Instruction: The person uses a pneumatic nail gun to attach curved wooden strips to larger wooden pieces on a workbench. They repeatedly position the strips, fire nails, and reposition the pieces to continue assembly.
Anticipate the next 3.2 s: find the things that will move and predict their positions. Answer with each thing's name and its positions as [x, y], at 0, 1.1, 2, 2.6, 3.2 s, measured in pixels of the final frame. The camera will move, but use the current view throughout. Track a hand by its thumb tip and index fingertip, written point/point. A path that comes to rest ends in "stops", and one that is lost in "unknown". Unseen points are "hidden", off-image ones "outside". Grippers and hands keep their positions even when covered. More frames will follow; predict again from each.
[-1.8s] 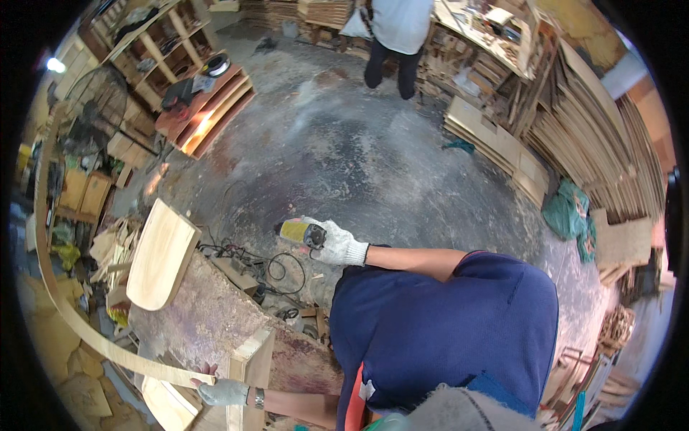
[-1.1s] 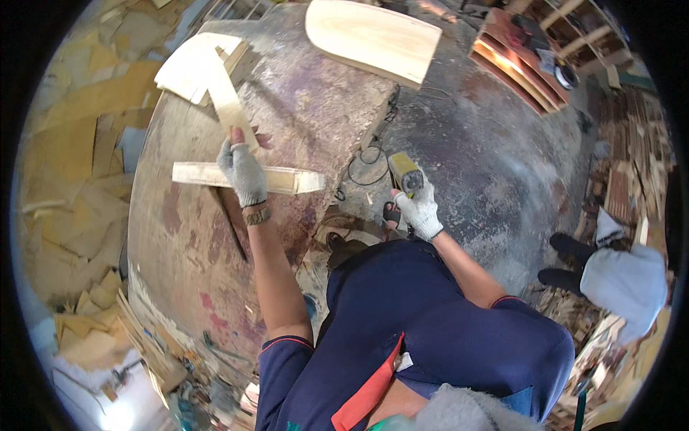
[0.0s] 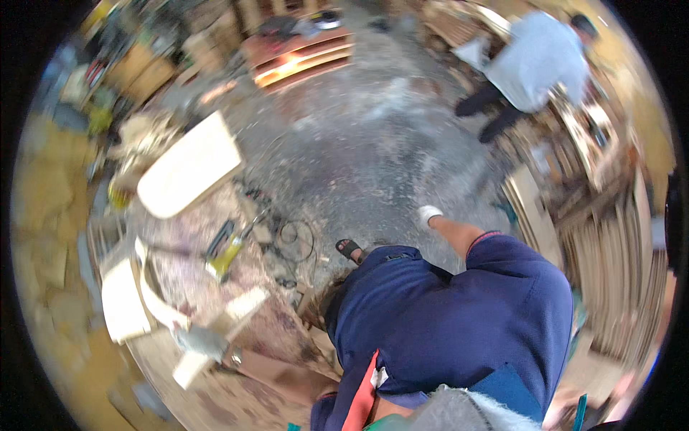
long thin flexible wooden strip: [151, 296] [157, 278] [152, 283] [150, 264] [156, 263]
left hand: [170, 310]/[174, 296] [166, 290]/[162, 273] [169, 287]/[167, 276] [182, 272]/[181, 264] [184, 275]/[178, 263]
right hand: [417, 225]/[418, 220] [393, 311]/[397, 307] [400, 323]/[400, 321] [402, 320]/[402, 319] [395, 318]/[394, 316]

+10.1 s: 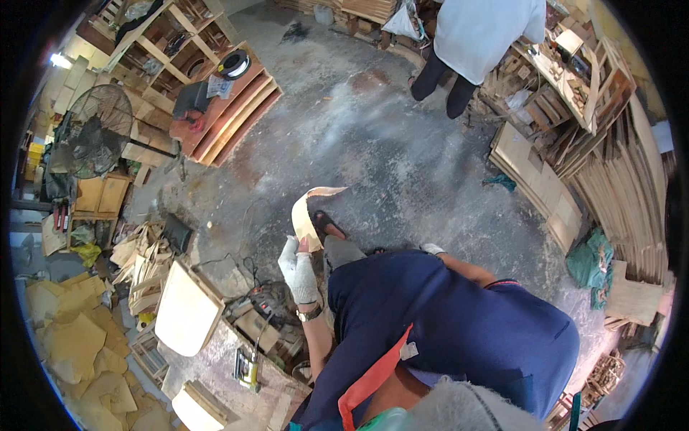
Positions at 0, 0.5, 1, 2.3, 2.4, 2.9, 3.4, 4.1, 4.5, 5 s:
long thin flexible wooden strip: [301, 213] [296, 134] [272, 116] [298, 48] [306, 73] hidden hidden hidden hidden hidden
left hand: [303, 238]/[309, 240] [277, 158]/[277, 151] [263, 118]/[268, 105] [290, 33]/[298, 29] [289, 31]/[297, 26] [292, 23]/[298, 30] [285, 33]/[292, 37] [265, 23]/[274, 27] [264, 25]/[271, 28] [273, 26]/[282, 28]
right hand: [416, 253]/[419, 252] [374, 193]/[379, 192] [363, 165]/[367, 168] [305, 61]/[311, 59] [310, 76]/[318, 75] unknown

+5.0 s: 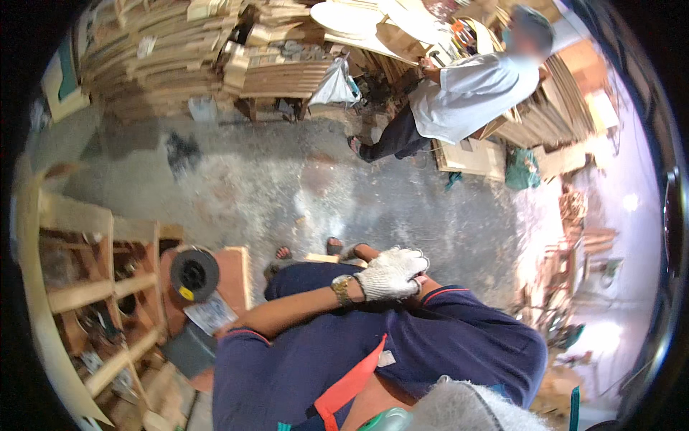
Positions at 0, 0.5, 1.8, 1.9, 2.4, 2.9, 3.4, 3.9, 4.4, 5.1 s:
long thin flexible wooden strip: hidden hidden hidden hidden hidden hidden hidden hidden [410, 279] [484, 318]
left hand: [420, 281]/[417, 271] [426, 273]/[423, 266] [427, 299]/[426, 292] [423, 299]/[422, 292] [427, 303]/[429, 298] [439, 298]/[440, 291] [460, 301]/[457, 298] [473, 268]/[475, 271] [473, 268]/[471, 275] [494, 290]/[490, 291]

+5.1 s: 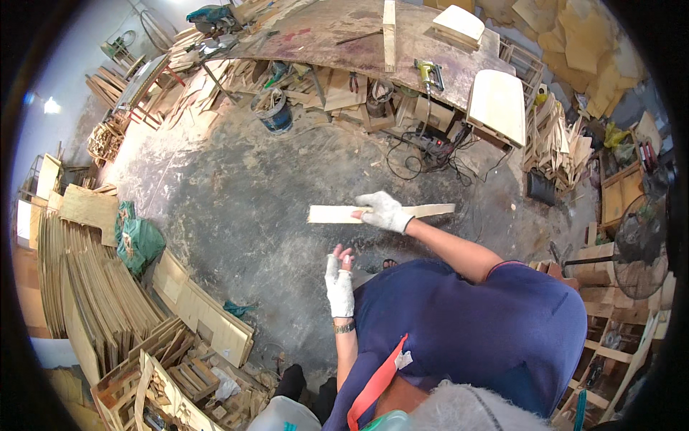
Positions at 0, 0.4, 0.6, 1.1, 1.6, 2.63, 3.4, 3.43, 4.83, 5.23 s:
long thin flexible wooden strip: [371, 213] [285, 176] [283, 143] [252, 102] [280, 67] [315, 43] [298, 41] [293, 42] [295, 37] [293, 15]
thick curved wooden panel with hollow edge: [390, 34] [390, 34] [390, 34] [390, 34] [393, 32] [366, 31] [357, 47] [357, 47] [332, 48] [332, 48]
left hand: [346, 257]/[340, 246] [292, 179]/[299, 176] [268, 136]/[277, 137] [254, 100]/[254, 104] [282, 64]/[281, 71] [316, 35]/[322, 39] [290, 38]/[288, 39] [286, 39]/[284, 39] [291, 34]/[282, 33] [329, 32]/[329, 26]
right hand: [352, 216]/[358, 206] [304, 185]/[303, 182] [304, 136]/[307, 134] [391, 55]/[396, 55] [394, 39]/[410, 24] [330, 35]/[361, 31] [356, 38]/[365, 22] [355, 38]/[366, 22] [315, 25]/[320, 23] [333, 53]/[340, 40]

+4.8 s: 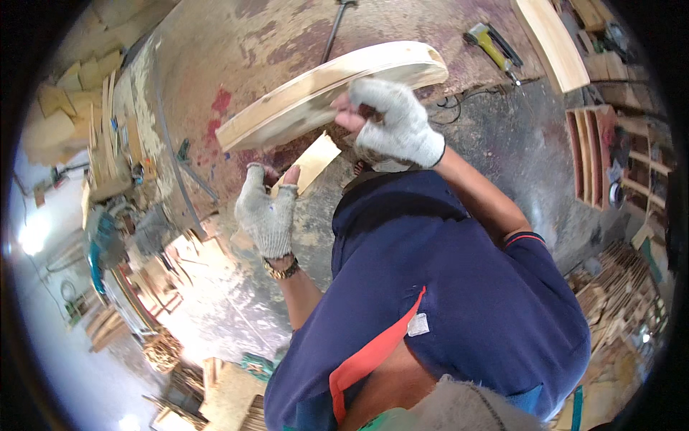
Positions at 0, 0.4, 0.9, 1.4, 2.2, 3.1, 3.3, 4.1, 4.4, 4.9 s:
yellow pneumatic nail gun: [492, 47] [492, 47] [492, 47] [492, 47] [492, 47] [492, 47] [492, 47] [475, 55] [481, 77] [473, 75]
long thin flexible wooden strip: [310, 165] [300, 164] [373, 78] [341, 76] [341, 72] [332, 80] [330, 80] [346, 71] stops
left hand: [298, 168]/[274, 181] [398, 118]/[387, 106] [425, 94]/[430, 69] [401, 79]/[406, 57] [401, 80]/[398, 57] [423, 90]/[423, 78] [422, 86]/[418, 77] stops
right hand: [342, 119]/[343, 105] [415, 137]/[409, 106] [441, 108]/[439, 87] [417, 90]/[410, 72] [424, 83]/[416, 74] [426, 85]/[414, 70] [427, 84]/[416, 69] [463, 66]/[466, 58] [462, 76]/[454, 83] [451, 73]/[447, 83]

